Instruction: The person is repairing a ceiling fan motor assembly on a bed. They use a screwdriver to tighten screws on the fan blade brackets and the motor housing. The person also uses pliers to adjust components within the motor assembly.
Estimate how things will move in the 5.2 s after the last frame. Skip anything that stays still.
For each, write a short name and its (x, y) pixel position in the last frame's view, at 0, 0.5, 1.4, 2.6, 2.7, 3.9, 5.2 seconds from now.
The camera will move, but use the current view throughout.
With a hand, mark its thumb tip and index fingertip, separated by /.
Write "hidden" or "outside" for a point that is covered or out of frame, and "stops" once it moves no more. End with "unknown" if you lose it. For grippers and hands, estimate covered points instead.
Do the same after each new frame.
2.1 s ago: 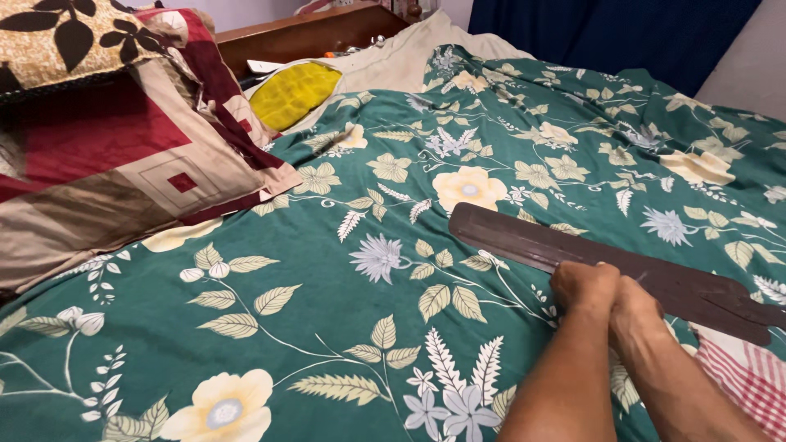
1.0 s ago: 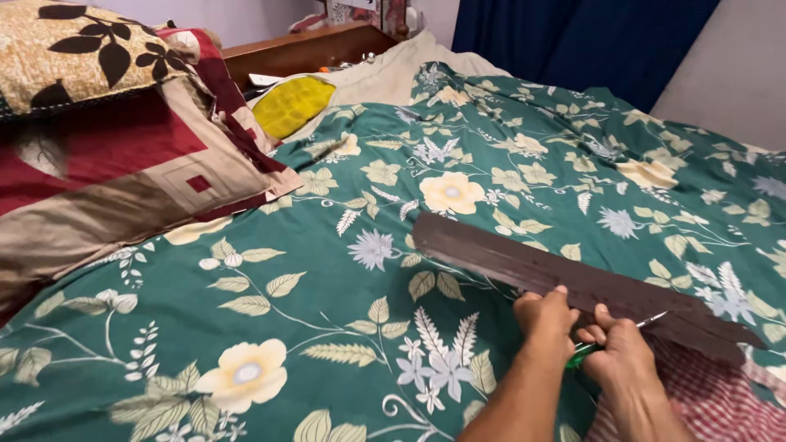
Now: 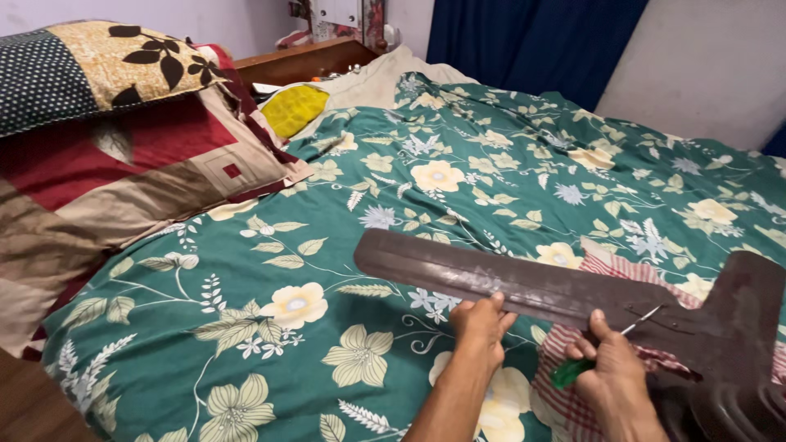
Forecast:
detached brown fan blade: (522, 290) (506, 332) (457, 356) (459, 368) (452, 365) (445, 360) (445, 360)
green-handled screwdriver: (602, 349) (583, 395) (539, 439) outside outside outside outside
left hand: (499, 296)/(498, 293) (479, 335)/(477, 337) (438, 362)/(433, 357) outside/(651, 422) outside/(641, 428) outside/(641, 417) outside/(634, 413)
right hand: (597, 313)/(596, 322) (581, 358)/(584, 365) (534, 397)/(537, 410) outside/(687, 438) outside outside outside

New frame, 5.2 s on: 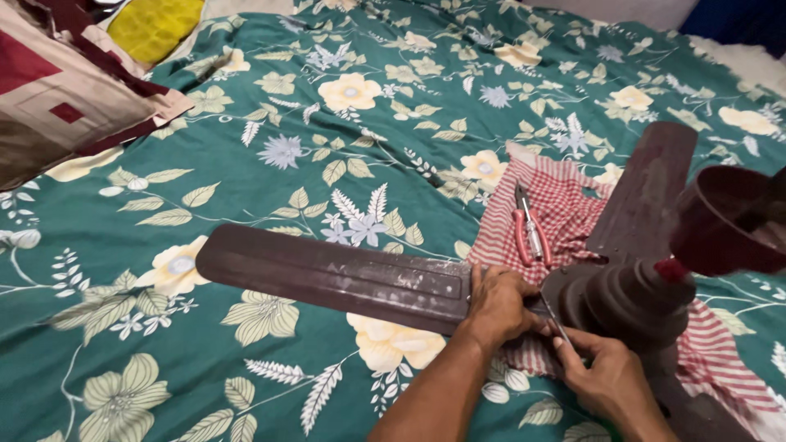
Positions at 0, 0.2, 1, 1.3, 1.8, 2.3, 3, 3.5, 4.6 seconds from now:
green-handled screwdriver: (566, 340) (565, 340) (556, 330) (556, 326) (533, 280) (461, 167) (442, 172) (507, 207) (586, 315)
left hand: (549, 331)/(534, 292) (547, 332)/(535, 290) (544, 326)/(536, 288) (543, 326)/(535, 288) (511, 269)/(510, 242) (500, 269)/(499, 238) (499, 251)/(497, 231) (423, 196)/(448, 185) (468, 262)/(520, 257)
right hand: (551, 337)/(552, 326) (559, 339)/(559, 326) (559, 342)/(556, 324) (559, 339)/(557, 327) (520, 280)/(530, 277) (448, 172)/(447, 165) (431, 183)/(435, 177) (502, 184)/(488, 186) (551, 306)/(536, 313)

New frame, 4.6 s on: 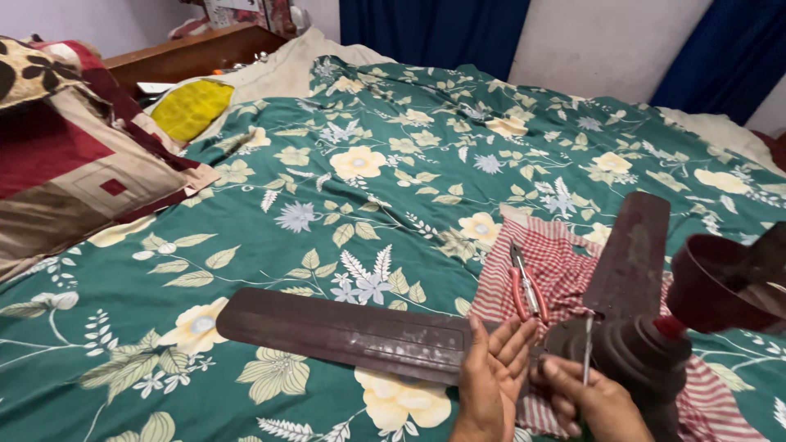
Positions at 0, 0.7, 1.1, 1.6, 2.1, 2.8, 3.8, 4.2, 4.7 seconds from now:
green-handled screwdriver: (585, 378) (574, 416) (570, 422) (604, 437) outside outside stops
brown ceiling fan motor assembly with two blades: (629, 359) (629, 359) (629, 359) (629, 359) (629, 359) (626, 371) (624, 383) (627, 367) (627, 367)
left hand: (468, 325)/(518, 320) (541, 378)/(539, 350) (534, 381)/(540, 349) (545, 391)/(537, 353) (547, 390)/(539, 350) (552, 387)/(536, 348) (558, 393)/(540, 356) (552, 391)/(535, 354) (548, 387)/(539, 354)
right hand: (552, 370)/(538, 377) (548, 413)/(551, 410) (547, 427)/(552, 417) (566, 425)/(567, 429) outside/(561, 427) (590, 395)/(587, 376) (696, 436)/outside (570, 361)/(564, 344) (549, 359)/(542, 347)

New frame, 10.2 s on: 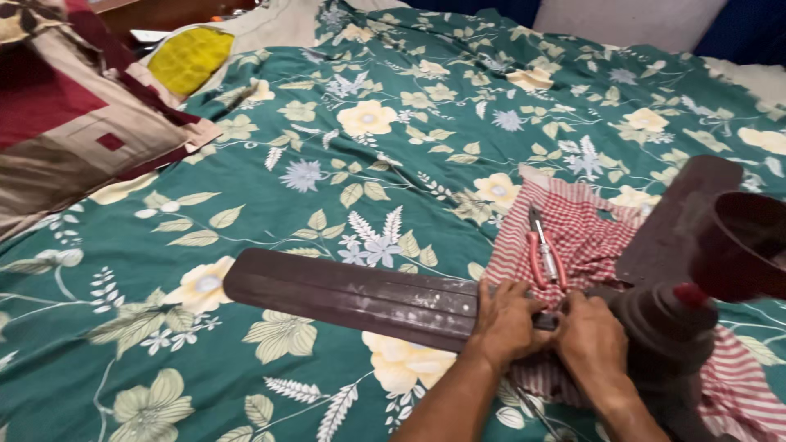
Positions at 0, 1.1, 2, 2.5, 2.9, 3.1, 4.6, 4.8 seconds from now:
left hand: (561, 331)/(545, 305) (567, 278)/(538, 265) (546, 269)/(539, 262) (546, 269)/(539, 264) (540, 267)/(547, 269) (540, 267)/(545, 274) (552, 275)/(557, 295) (553, 275)/(557, 289)

